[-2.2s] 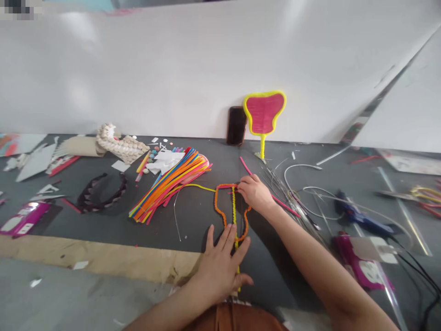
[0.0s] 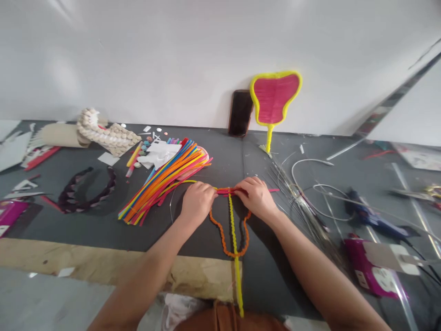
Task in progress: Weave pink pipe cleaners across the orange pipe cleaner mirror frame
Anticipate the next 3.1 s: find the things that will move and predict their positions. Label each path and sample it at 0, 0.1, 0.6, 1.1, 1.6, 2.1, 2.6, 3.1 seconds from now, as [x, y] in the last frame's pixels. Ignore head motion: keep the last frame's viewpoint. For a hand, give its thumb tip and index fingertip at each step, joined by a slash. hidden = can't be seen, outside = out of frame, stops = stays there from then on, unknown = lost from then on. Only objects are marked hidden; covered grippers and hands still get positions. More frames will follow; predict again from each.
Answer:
orange pipe cleaner mirror frame with yellow handle: [233, 226] [234, 227] [235, 232] [237, 232] [233, 225] [233, 226] [232, 227] [226, 244]
pink pipe cleaner: [232, 192] [232, 192] [233, 191] [233, 192] [232, 191] [230, 192] [225, 193] [221, 211]
left hand: [216, 194]/[216, 196] [216, 192]/[213, 195] [247, 218]/[237, 198] [250, 223]/[236, 197] [231, 206]/[228, 192] [214, 191]/[213, 194] [213, 191]/[214, 193] [200, 206]/[203, 206]
right hand: [235, 190]/[234, 191] [237, 190]/[236, 190] [238, 189]/[237, 192] [238, 189]/[237, 191] [237, 188]/[237, 191] [238, 188]/[236, 191] [262, 178]/[256, 178] [285, 231]/[277, 229]

